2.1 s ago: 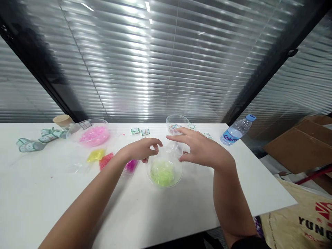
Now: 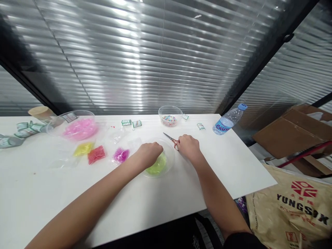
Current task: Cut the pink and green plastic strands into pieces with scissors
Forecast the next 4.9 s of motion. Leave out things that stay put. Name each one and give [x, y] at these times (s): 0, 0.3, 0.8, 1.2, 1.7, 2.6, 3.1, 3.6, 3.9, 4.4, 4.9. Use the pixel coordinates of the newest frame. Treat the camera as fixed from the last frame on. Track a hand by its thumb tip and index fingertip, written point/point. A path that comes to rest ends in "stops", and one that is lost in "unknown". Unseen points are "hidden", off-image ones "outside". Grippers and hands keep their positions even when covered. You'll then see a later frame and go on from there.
rose-gold scissors: [174, 141] [174, 142] [173, 141] [173, 140] [178, 140] [177, 140] [160, 151] stops
clear bowl of green strands: [160, 160] [160, 160] [160, 160] [160, 160] [160, 160] [156, 149] [148, 137] [152, 140] stops
left hand: [150, 154]/[154, 159] [152, 154]/[156, 158] [156, 154]/[158, 157] [153, 153]/[157, 156] [152, 148]/[156, 152] [143, 143]/[138, 144] [142, 143]/[133, 147] [145, 147]/[138, 149] stops
right hand: [178, 142]/[180, 144] [180, 144]/[180, 144] [180, 144]/[180, 145] [183, 143]/[182, 142] [181, 143]/[186, 145] [179, 144]/[188, 146] [163, 150]/[170, 158] [161, 150]/[170, 156] [162, 149]/[171, 156] [161, 146]/[166, 152] [160, 148]/[166, 155]

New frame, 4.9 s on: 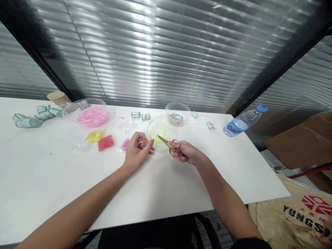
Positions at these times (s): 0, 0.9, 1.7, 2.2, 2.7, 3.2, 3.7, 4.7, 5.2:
rose-gold scissors: [170, 145] [162, 148] [161, 148] [160, 148] [161, 147] [163, 147] stops
clear bowl of green strands: [161, 135] [160, 134] [158, 132] [157, 131] [157, 130] [159, 132] [162, 133] stops
left hand: [155, 141]/[146, 143] [149, 134]/[148, 133] [147, 134]/[145, 136] [147, 134]/[145, 137] [148, 135]/[147, 137] [150, 136]/[150, 139] stops
right hand: [168, 143]/[173, 151] [161, 154]/[172, 160] [164, 155]/[172, 160] [161, 156]/[171, 161] [160, 156]/[172, 159] [161, 154]/[173, 158] [161, 154]/[174, 157] [162, 153]/[174, 155] [162, 151]/[174, 155]

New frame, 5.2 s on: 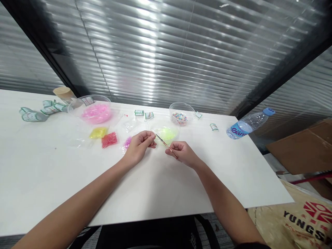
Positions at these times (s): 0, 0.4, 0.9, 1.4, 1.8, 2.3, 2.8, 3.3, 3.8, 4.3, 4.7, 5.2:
rose-gold scissors: [167, 146] [169, 140] [170, 140] [165, 145] [164, 145] [164, 145] [170, 138] [171, 137] [175, 136] [173, 136] stops
left hand: [156, 135]/[156, 139] [155, 136]/[155, 140] [155, 138]/[155, 142] [153, 133]/[153, 137] [154, 133]/[153, 138] [153, 133]/[152, 138] [149, 141]/[151, 140] [156, 124]/[154, 128] [157, 134]/[159, 131] [157, 125]/[158, 128] [159, 122]/[157, 124] [160, 122]/[159, 126]
right hand: [165, 150]/[177, 155] [167, 146]/[179, 151] [168, 146]/[179, 152] [163, 154]/[176, 155] [165, 154]/[175, 155] [165, 154]/[174, 156] [170, 141]/[178, 149] [170, 139]/[179, 148] [173, 135]/[178, 146] [171, 137]/[178, 147] stops

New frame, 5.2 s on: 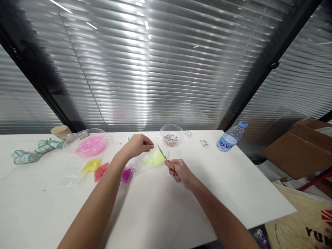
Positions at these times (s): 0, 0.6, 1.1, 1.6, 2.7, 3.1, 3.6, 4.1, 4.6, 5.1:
rose-gold scissors: [167, 160] [167, 159] [167, 159] [166, 159] [164, 163] [164, 163] [166, 161] [170, 155] [175, 151] [171, 158]
left hand: [153, 147]/[153, 150] [155, 143]/[153, 148] [154, 145]/[152, 148] [151, 148]/[155, 145] [155, 154]/[163, 142] [155, 154]/[163, 144] [152, 149]/[152, 152] [157, 163]/[162, 162] [156, 152]/[159, 153] [157, 148]/[160, 147]
right hand: [164, 161]/[173, 169] [164, 161]/[174, 169] [164, 161]/[173, 169] [164, 161]/[174, 169] [163, 167]/[174, 171] [162, 168]/[173, 171] [164, 166]/[176, 170] [167, 159]/[177, 166] [174, 155]/[182, 162] [172, 164]/[186, 167]

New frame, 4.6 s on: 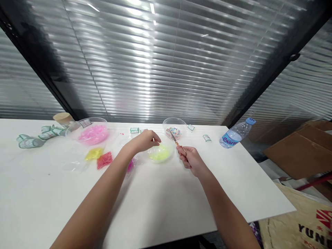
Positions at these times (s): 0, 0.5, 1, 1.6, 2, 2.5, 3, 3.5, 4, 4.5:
rose-gold scissors: [177, 144] [173, 151] stops
left hand: [158, 144]/[161, 145] [159, 140]/[162, 140] [161, 144]/[165, 145] [161, 146]/[167, 146] [159, 146]/[164, 145] [158, 141]/[162, 138] [156, 142]/[157, 144] stops
right hand: [176, 148]/[183, 155] [174, 156]/[187, 160] [172, 158]/[185, 163] stops

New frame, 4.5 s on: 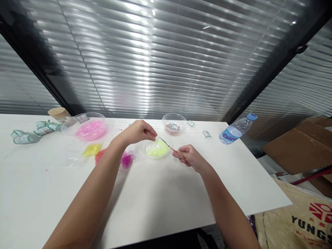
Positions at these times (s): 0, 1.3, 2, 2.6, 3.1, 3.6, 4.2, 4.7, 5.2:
left hand: [156, 139]/[158, 138] [158, 142]/[162, 141] [156, 139]/[160, 133] [157, 134]/[158, 131] [159, 140]/[161, 131] [162, 141]/[165, 126] [159, 145]/[165, 132] [160, 144]/[166, 134] [161, 142]/[163, 133]

